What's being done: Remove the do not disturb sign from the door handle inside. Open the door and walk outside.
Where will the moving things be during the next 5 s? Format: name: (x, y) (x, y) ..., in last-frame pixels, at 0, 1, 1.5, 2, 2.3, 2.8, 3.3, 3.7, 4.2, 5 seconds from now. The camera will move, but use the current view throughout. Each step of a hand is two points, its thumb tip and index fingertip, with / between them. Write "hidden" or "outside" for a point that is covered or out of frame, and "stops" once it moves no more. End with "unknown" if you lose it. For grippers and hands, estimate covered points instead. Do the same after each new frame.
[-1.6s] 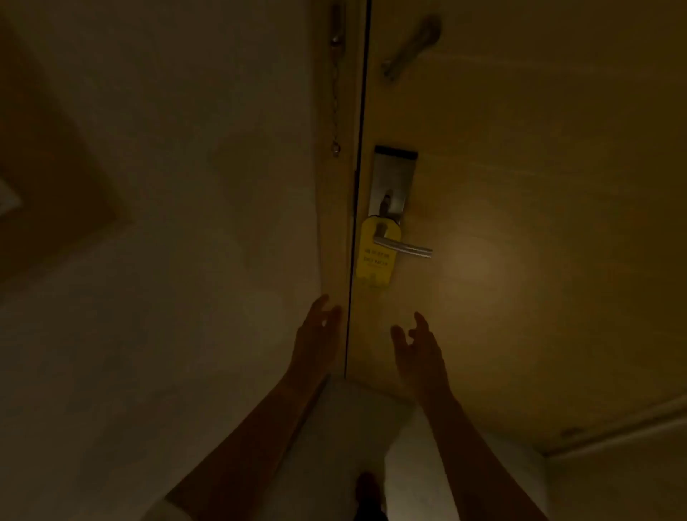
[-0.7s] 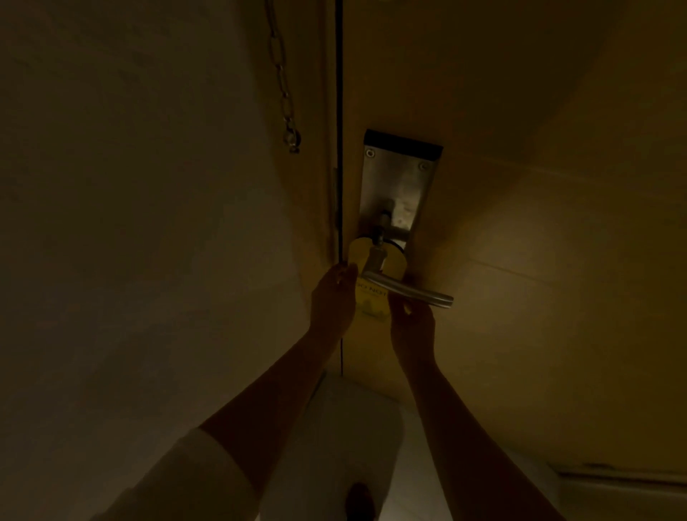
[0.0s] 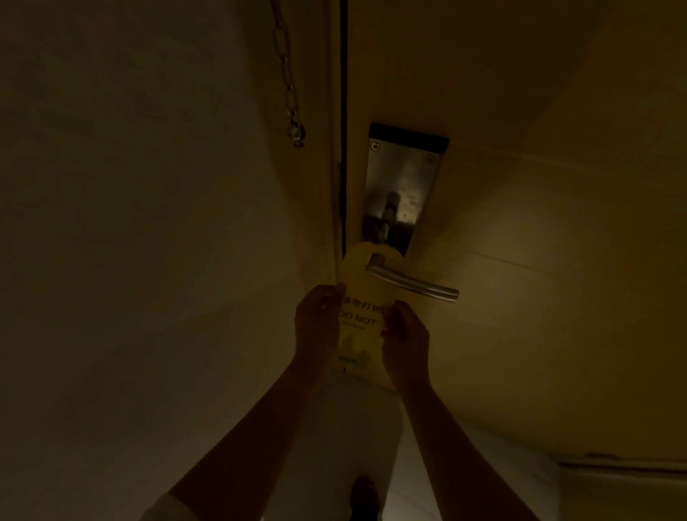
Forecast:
yellow do not disturb sign: (362, 314) (379, 339) (412, 350) (437, 351) (416, 329) (332, 296) (317, 300) (305, 309) (277, 337) outside
wooden door with metal handle: (510, 236) (510, 236) (510, 236) (510, 236) (510, 236) (510, 236) (532, 237) (521, 244) (538, 272) outside
left hand: (339, 287)/(348, 300) (375, 325)/(374, 340) (411, 334)/(408, 348) (430, 335)/(425, 349) (388, 310)/(397, 305) (295, 273)/(310, 268) (283, 279)/(296, 275) (271, 289)/(285, 284) (242, 310)/(254, 306) outside
right hand: (388, 310)/(380, 317) (400, 323)/(387, 313) (429, 332)/(417, 323) (459, 340)/(447, 333) (452, 317)/(436, 309) (397, 256)/(390, 255) (362, 266)/(384, 286) (368, 263)/(379, 296) (358, 291)/(371, 324) outside

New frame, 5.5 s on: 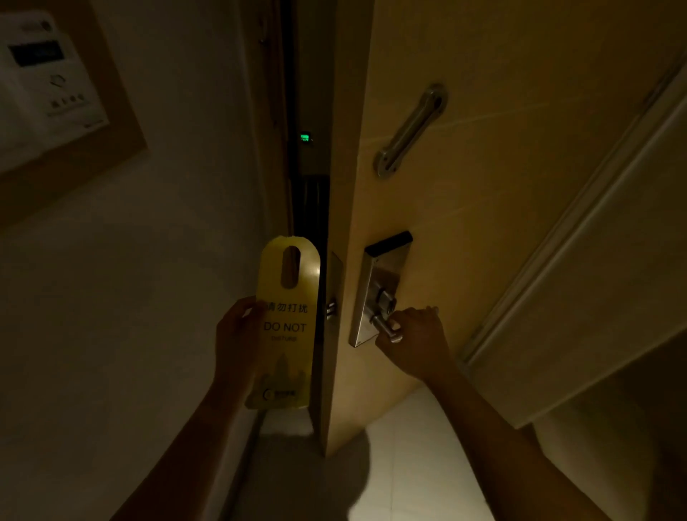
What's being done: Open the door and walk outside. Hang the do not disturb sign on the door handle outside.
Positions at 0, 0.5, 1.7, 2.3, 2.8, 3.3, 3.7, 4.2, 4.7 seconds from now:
yellow do not disturb sign: (286, 322) (368, 417) (643, 505) outside outside outside outside (685, 467) (646, 472)
wooden door with metal handle: (462, 220) (550, 286) outside outside outside outside outside outside outside
left hand: (259, 303)/(270, 301) (350, 403)/(364, 416) (648, 479)/outside outside outside outside outside outside outside
right hand: (384, 333)/(395, 340) (499, 429)/(514, 390) outside outside outside outside outside outside outside

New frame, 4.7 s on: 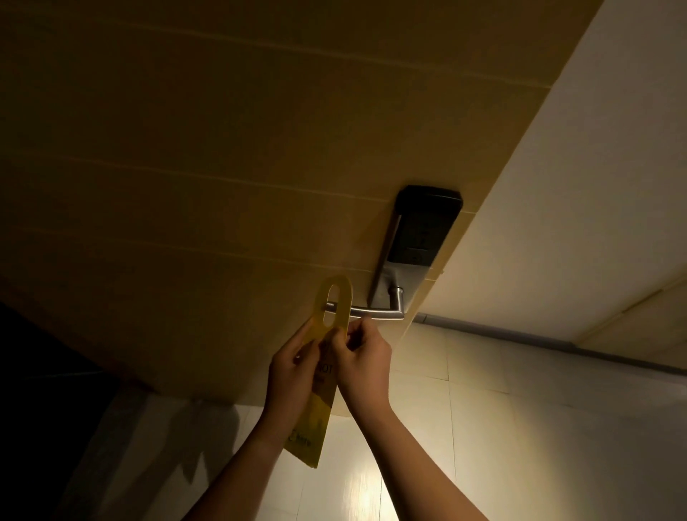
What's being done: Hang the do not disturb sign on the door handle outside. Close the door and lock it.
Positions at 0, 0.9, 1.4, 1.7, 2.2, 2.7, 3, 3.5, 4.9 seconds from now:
yellow do not disturb sign: (322, 367) (363, 386) (385, 383) (387, 376) (380, 348) (382, 329) (389, 323) (389, 323) hidden
wooden door with metal handle: (268, 193) (268, 193) (268, 193) (268, 193) (268, 193) (268, 193) (267, 204) (262, 203) outside
left hand: (319, 338)/(316, 319) (366, 360)/(343, 330) (390, 359)/(386, 351) (390, 353)/(384, 356) (367, 326)/(374, 343) (340, 339)/(349, 343) (414, 330)/(410, 320) (415, 324)/(402, 291) outside
right hand: (336, 329)/(337, 337) (380, 351)/(383, 361) (407, 353)/(405, 352) (411, 345)/(403, 346) (405, 329)/(399, 336) (399, 328)/(397, 327) (442, 305)/(440, 287) (426, 259)/(432, 227) outside

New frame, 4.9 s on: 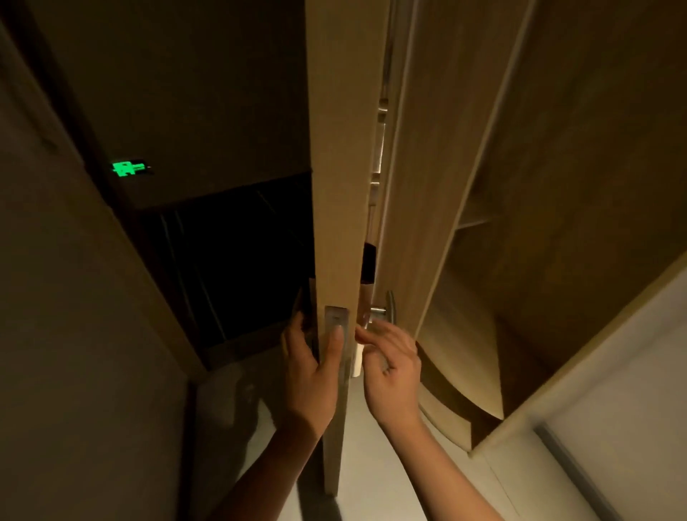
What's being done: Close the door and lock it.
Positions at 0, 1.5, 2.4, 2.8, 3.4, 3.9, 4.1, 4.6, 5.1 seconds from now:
wooden door with metal handle: (343, 215) (197, 145) (192, 136) (190, 137) (190, 141) (190, 146) (192, 146) stops
left hand: (339, 333)/(308, 302) (86, 184)/(82, 171) (88, 162)/(24, 162) (93, 169)/(40, 166) (97, 169)/(37, 178) (98, 173)/(38, 185) (98, 174)/(39, 187) (96, 172)/(38, 185) (98, 190)/(49, 182)
right hand: (376, 343)/(353, 327) (149, 251)/(168, 263) (135, 221)/(144, 232) (130, 217)/(139, 227) (135, 218)/(145, 227) (137, 221)/(142, 228) (138, 220)/(144, 228) (142, 223)/(150, 228) (135, 216)/(151, 217)

